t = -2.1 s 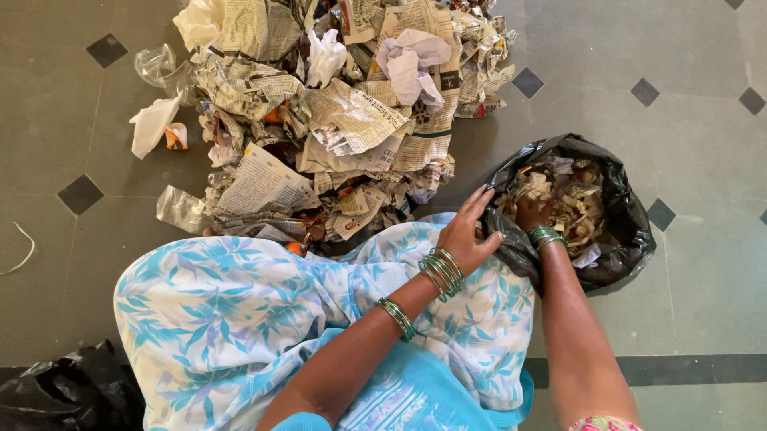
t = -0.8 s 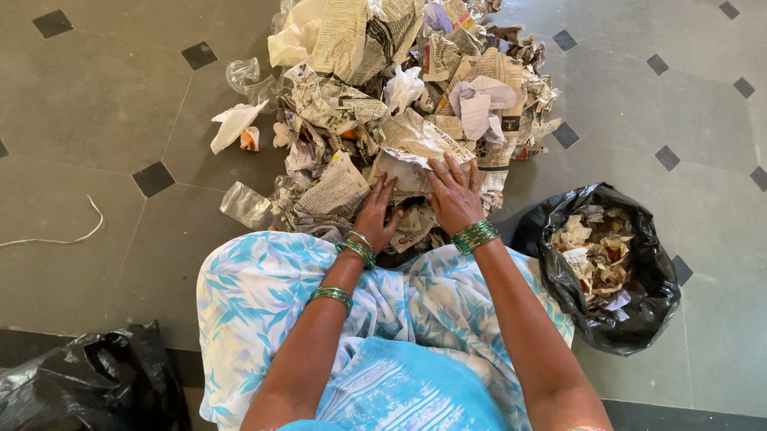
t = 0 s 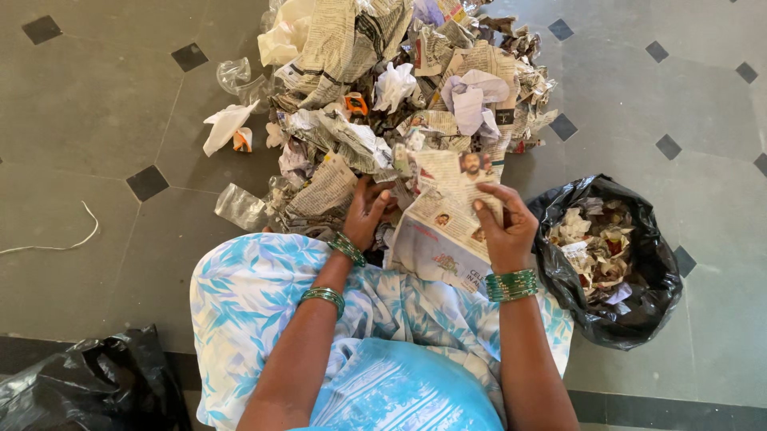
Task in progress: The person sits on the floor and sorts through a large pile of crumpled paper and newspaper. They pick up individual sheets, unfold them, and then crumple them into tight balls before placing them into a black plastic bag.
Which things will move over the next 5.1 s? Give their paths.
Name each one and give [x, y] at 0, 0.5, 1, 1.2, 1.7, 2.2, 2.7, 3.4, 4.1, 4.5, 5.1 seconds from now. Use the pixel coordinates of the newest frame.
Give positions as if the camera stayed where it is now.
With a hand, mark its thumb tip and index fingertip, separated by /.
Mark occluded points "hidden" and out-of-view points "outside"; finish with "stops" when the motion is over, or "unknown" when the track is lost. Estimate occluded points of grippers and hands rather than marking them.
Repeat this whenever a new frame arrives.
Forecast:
newspaper sheet with portrait photos: [446, 218] [413, 240] [440, 227] [454, 180] [422, 188] [428, 192] [429, 199] stops
creased newspaper scrap with dense text: [357, 141] [352, 137] [308, 115] [325, 120] stops
left hand: [383, 193]/[374, 172] [390, 196]/[382, 174] [333, 173]/[320, 152] [343, 178]/[327, 152] [401, 202]/[372, 166] [384, 196]/[381, 194] [387, 202]/[382, 184] [390, 217]/[397, 184] [390, 216]/[390, 174] stops
right hand: [477, 204]/[483, 187] [425, 256]/[416, 250] [479, 214]/[480, 202] [499, 194]/[515, 173] [446, 206]/[469, 174] [455, 201]/[482, 171] [450, 196]/[482, 165] [457, 194]/[470, 175] [464, 192]/[479, 170] stops

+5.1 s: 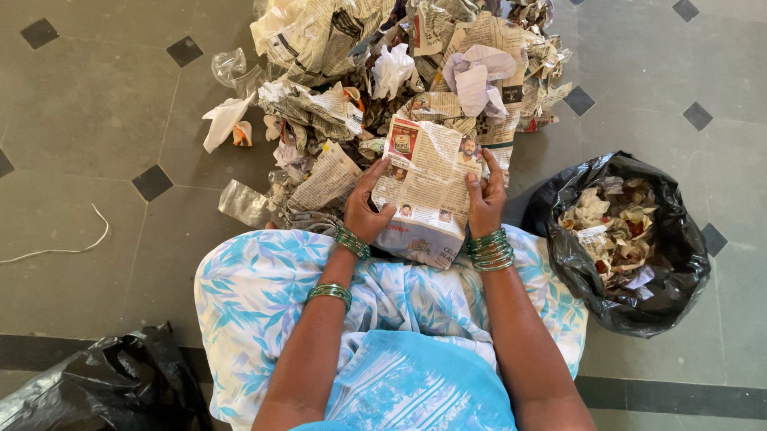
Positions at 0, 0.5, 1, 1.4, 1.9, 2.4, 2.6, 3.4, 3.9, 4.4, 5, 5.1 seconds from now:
newspaper sheet with portrait photos: [429, 192] [424, 188] [424, 188] [423, 188] [419, 182] [416, 178] [416, 179] [416, 177] [411, 193] [388, 203] [423, 209] [413, 195]
left hand: [391, 205]/[388, 159] [388, 203]/[383, 157] [390, 203]/[384, 157] [390, 203]/[383, 157] [387, 198]/[377, 153] [387, 197]/[371, 151] [390, 197]/[371, 151] [399, 199]/[373, 152] [413, 204]/[380, 155] [369, 179]/[351, 159] [400, 206]/[401, 182] [405, 208]/[403, 187]
right hand: [468, 176]/[485, 151] [459, 179]/[488, 152] [460, 178]/[488, 151] [460, 178]/[488, 151] [446, 187]/[471, 153] [432, 197]/[451, 163] [432, 196]/[454, 161] [433, 197]/[457, 158] [413, 218]/[415, 199] [399, 227]/[414, 179] [450, 190]/[450, 174] [438, 194]/[439, 171]

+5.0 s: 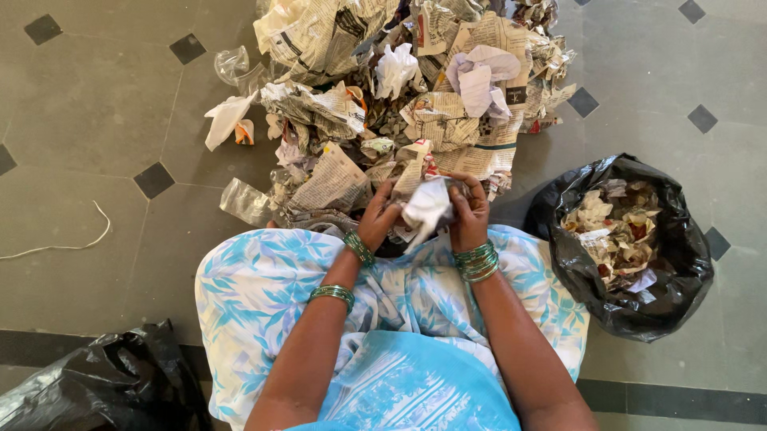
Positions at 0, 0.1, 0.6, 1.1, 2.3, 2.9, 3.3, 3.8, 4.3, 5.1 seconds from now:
newspaper sheet with portrait photos: [424, 210] [415, 195] [391, 208] [384, 216] [404, 209] [401, 215] [423, 209] [424, 225] [418, 230] [397, 224]
left hand: [402, 206]/[403, 182] [406, 208]/[405, 187] [404, 203]/[401, 182] [404, 200]/[405, 184] [406, 211]/[406, 193] [396, 210]/[407, 202] [407, 201]/[427, 207] [420, 212]/[433, 212] [414, 209]/[428, 206] [380, 196]/[407, 191]
right hand: [452, 191]/[452, 175] [440, 194]/[441, 172] [409, 219]/[416, 190] [394, 232]/[386, 207] [423, 215]/[413, 191] [394, 233]/[391, 200] [424, 203]/[426, 193] [433, 200]/[429, 216] [423, 202]/[413, 191] [382, 236]/[380, 209]

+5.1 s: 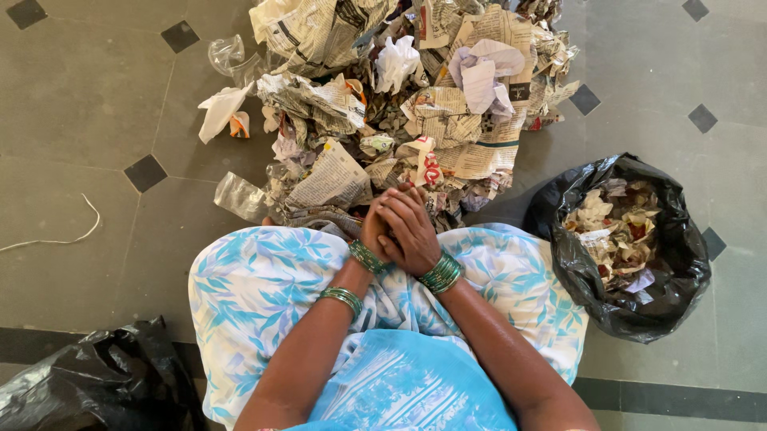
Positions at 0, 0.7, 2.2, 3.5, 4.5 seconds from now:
newspaper sheet with portrait photos: [398, 221] [420, 220] [575, 206] [598, 230] [598, 230]
newspaper piece with red and black headline: [423, 165] [423, 165] [423, 165] [423, 165] [412, 177]
left hand: [380, 192]/[407, 187] [405, 201]/[439, 212] [548, 251]/[554, 206] [325, 182]/[318, 151] [415, 220]/[400, 169]
right hand: [382, 233]/[381, 206] [428, 198]/[424, 213] [559, 234]/[560, 205] [489, 195]/[493, 180] [415, 207]/[430, 157]

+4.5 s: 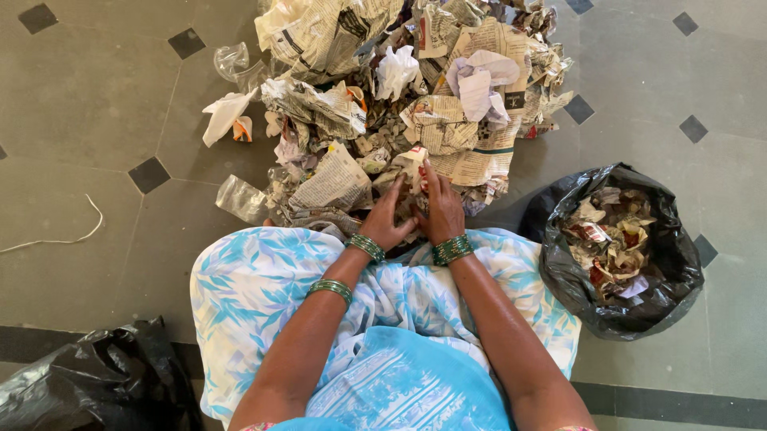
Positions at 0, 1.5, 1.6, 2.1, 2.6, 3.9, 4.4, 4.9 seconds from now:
newspaper piece with red and black headline: [413, 180] [409, 194] [408, 193] [399, 159] [424, 171] [424, 194] stops
left hand: [415, 222]/[401, 171] [375, 183]/[370, 169] [374, 181]/[375, 169] [363, 173]/[364, 164] [403, 196]/[394, 177] [369, 173]/[368, 201] [372, 174]/[371, 202] [371, 175]/[376, 199]
right hand: [415, 210]/[431, 161] [450, 186]/[450, 179] [450, 185]/[449, 179] [416, 208]/[438, 173] [436, 190]/[467, 155] [475, 175]/[463, 180] stops

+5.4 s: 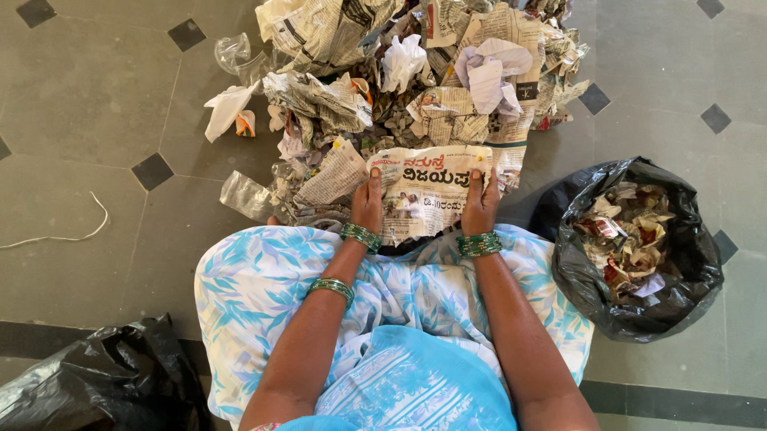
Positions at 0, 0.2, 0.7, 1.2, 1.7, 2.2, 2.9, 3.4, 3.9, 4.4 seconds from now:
newspaper piece with red and black headline: [425, 190] [426, 190] [407, 201] [399, 202] [410, 206] [411, 216] [401, 216] [402, 209] [417, 210] [423, 215]
left hand: [375, 172]/[377, 199] [374, 173]/[377, 199] [410, 187]/[393, 150] [396, 189]/[400, 177] [410, 200]/[427, 198] [408, 196]/[431, 201] [387, 186]/[397, 193] [375, 179]/[417, 178] [404, 186]/[425, 206] [412, 193]/[434, 208]
right hand: [476, 173]/[478, 162] [476, 173]/[481, 162] [416, 198]/[416, 170] [384, 233]/[397, 184] [424, 204]/[420, 190] [413, 221]/[416, 217] [396, 219]/[401, 201] [399, 210]/[400, 190] [419, 196]/[423, 199] [421, 194]/[421, 207]

